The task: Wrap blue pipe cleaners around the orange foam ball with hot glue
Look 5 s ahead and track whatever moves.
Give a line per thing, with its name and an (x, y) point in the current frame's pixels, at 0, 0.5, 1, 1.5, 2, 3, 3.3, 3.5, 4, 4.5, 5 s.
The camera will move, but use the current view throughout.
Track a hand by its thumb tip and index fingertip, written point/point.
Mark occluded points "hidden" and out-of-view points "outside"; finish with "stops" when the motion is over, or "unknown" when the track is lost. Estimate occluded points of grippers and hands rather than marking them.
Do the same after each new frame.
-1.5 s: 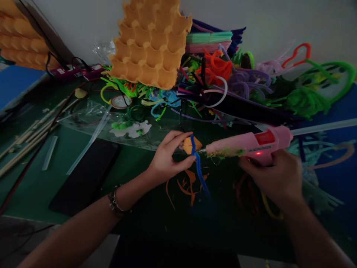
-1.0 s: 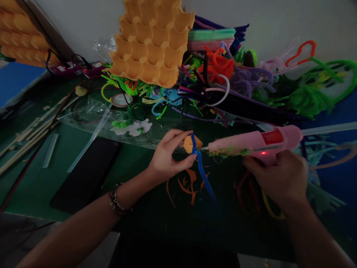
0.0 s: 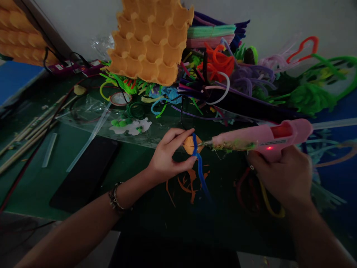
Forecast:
pink hot glue gun: (264, 138) (265, 136) (253, 129) (210, 141) (213, 140) (172, 130) stops
orange foam ball: (193, 144) (195, 148) (197, 153) (204, 170) (204, 168) (208, 186) (207, 181) (207, 179) (199, 158) (201, 163) (205, 170)
blue pipe cleaner: (200, 168) (200, 172) (198, 185) (203, 210) (204, 210) (212, 192) (210, 195) (208, 195) (206, 188) (248, 165) (248, 160)
left hand: (194, 153)/(198, 132) (195, 156)/(202, 134) (196, 163)/(205, 137) (201, 179)/(219, 156) (202, 179)/(215, 156) (206, 199)/(219, 170) (205, 195)/(219, 167) (206, 195)/(219, 166) (203, 171)/(207, 145) (206, 179)/(211, 151) (206, 184)/(219, 156)
right hand: (249, 151)/(274, 165) (250, 149)/(274, 162) (240, 141)/(252, 146) (213, 150)/(210, 147) (218, 149)/(215, 143) (184, 138)/(179, 128) (186, 141)/(182, 127) (193, 143)/(189, 128) (210, 201)/(202, 194) (221, 161)/(221, 166) (215, 159)/(224, 168)

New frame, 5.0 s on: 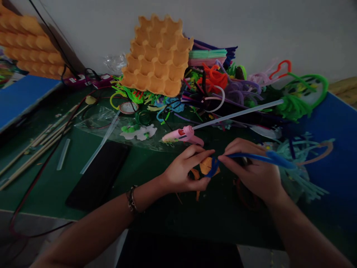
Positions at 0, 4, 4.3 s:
blue pipe cleaner: (243, 155) (206, 173) (206, 173)
bundle of black, purple and pink pipe cleaners: (237, 115) (238, 94) (243, 90)
right hand: (217, 156)/(224, 162) (238, 104)/(241, 98) (240, 102)/(243, 94)

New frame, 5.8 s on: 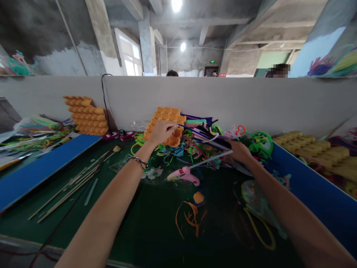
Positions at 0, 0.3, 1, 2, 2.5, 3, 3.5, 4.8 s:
orange foam ball: (199, 198) (199, 198) (199, 198) (199, 198) (199, 198) (199, 198) (199, 198) (190, 201)
blue pipe cleaner: (200, 204) (200, 204) (200, 204) (200, 204) (200, 204) (200, 204) (200, 204) (192, 198)
dark navy pipe cleaner: (201, 132) (192, 129) (172, 103) (232, 190) (213, 189) (283, 240) (235, 191) (211, 188)
bundle of black, purple and pink pipe cleaners: (218, 141) (218, 142) (219, 150) (222, 156) stops
left hand: (177, 126)/(176, 133) (161, 117)/(159, 125) (128, 104)/(130, 113) (206, 180)/(190, 184) (208, 198)/(206, 196) (208, 186)/(210, 178) (211, 181)/(215, 185) (205, 190)/(207, 192)

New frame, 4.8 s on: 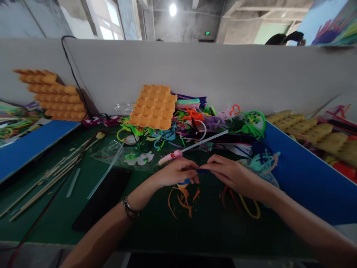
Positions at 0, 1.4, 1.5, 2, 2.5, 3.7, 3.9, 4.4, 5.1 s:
blue pipe cleaner: (185, 181) (179, 174) (180, 169) (183, 168) stops
dark navy pipe cleaner: (204, 171) (276, 105) (250, 114) hidden hidden hidden hidden hidden hidden
bundle of black, purple and pink pipe cleaners: (218, 138) (218, 138) (218, 138) (219, 137) (217, 121) (223, 126) (224, 126) (214, 130) (213, 136)
left hand: (198, 173)/(200, 175) (190, 165)/(192, 160) (188, 162)/(190, 158) (178, 144)/(180, 142) (174, 122)/(175, 122) (176, 128)/(178, 131) (177, 129)/(178, 131) (175, 128)/(177, 130) (173, 126)/(176, 129)
right hand: (212, 170)/(198, 171) (277, 113)/(269, 117) (257, 120)/(251, 123) (203, 141)/(202, 133) (209, 126)/(208, 122) (215, 119)/(212, 118) (214, 121)/(212, 119) (204, 128)/(202, 125) (208, 134)/(207, 132)

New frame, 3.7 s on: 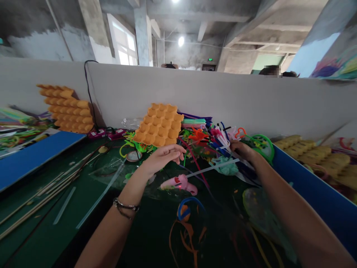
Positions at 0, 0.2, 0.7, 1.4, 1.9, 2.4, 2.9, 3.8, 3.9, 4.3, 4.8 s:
bundle of black, purple and pink pipe cleaners: (231, 151) (232, 151) (221, 153) (220, 160) (225, 166) stops
bundle of blue and purple pipe cleaners: (196, 118) (196, 118) (196, 118) (196, 118) (196, 118) (196, 118) (198, 113) (203, 97) (199, 85) (199, 125) (199, 125)
blue pipe cleaner: hidden hidden hidden hidden hidden hidden hidden (355, 116) outside (354, 178) (300, 185)
left hand: (184, 154)/(185, 155) (184, 154)/(185, 156) (183, 154)/(185, 155) (181, 152)/(183, 153) (189, 146)/(190, 146) (191, 121)/(194, 121) (194, 119)/(199, 111) (193, 104)/(192, 102) (189, 98)/(190, 94) (193, 117)/(199, 111) (177, 158)/(185, 149)
right hand: (222, 141)/(219, 139) (221, 143)/(218, 141) (210, 150)/(208, 146) (214, 156)/(213, 153) (215, 134)/(217, 136) (203, 121)/(203, 120) (205, 115)/(205, 113) outside outside (348, 119)/(344, 136) (262, 152)/(257, 159)

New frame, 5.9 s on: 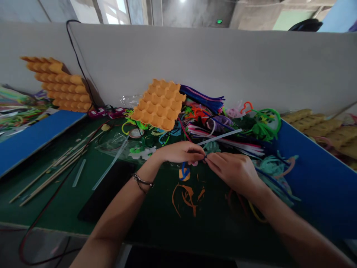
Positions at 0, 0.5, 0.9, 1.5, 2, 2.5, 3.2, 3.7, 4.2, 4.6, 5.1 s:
orange foam ball: (185, 173) (177, 164) (186, 171) (191, 176) (188, 176) (193, 182) (192, 194) (191, 204) (187, 179) (198, 208) (183, 179)
blue pipe cleaner: (184, 166) (177, 153) (183, 154) (193, 160) (193, 164) (194, 156) (180, 163) (186, 165) (185, 163) (188, 164) (181, 162)
blue pipe cleaner: (205, 160) (215, 164) (214, 158) (219, 158) (217, 156) (214, 155) (215, 153) (217, 157) stops
left hand: (203, 158)/(203, 164) (198, 145)/(195, 146) (199, 137)/(203, 139) (202, 144)/(213, 142) (202, 143)/(199, 149) (202, 137)/(201, 147) (212, 137)/(201, 154) (208, 144)/(205, 155) (203, 137)/(203, 142) (204, 139)/(201, 150) (202, 139)/(201, 140)
right hand: (209, 157)/(213, 166) (204, 140)/(197, 142) (202, 140)/(198, 144) (206, 142)/(205, 149) (207, 134)/(214, 148) (209, 143)/(203, 140) (209, 143)/(207, 150) (211, 144)/(209, 155) (208, 136)/(211, 150) (210, 139)/(205, 138) (207, 138)/(208, 147)

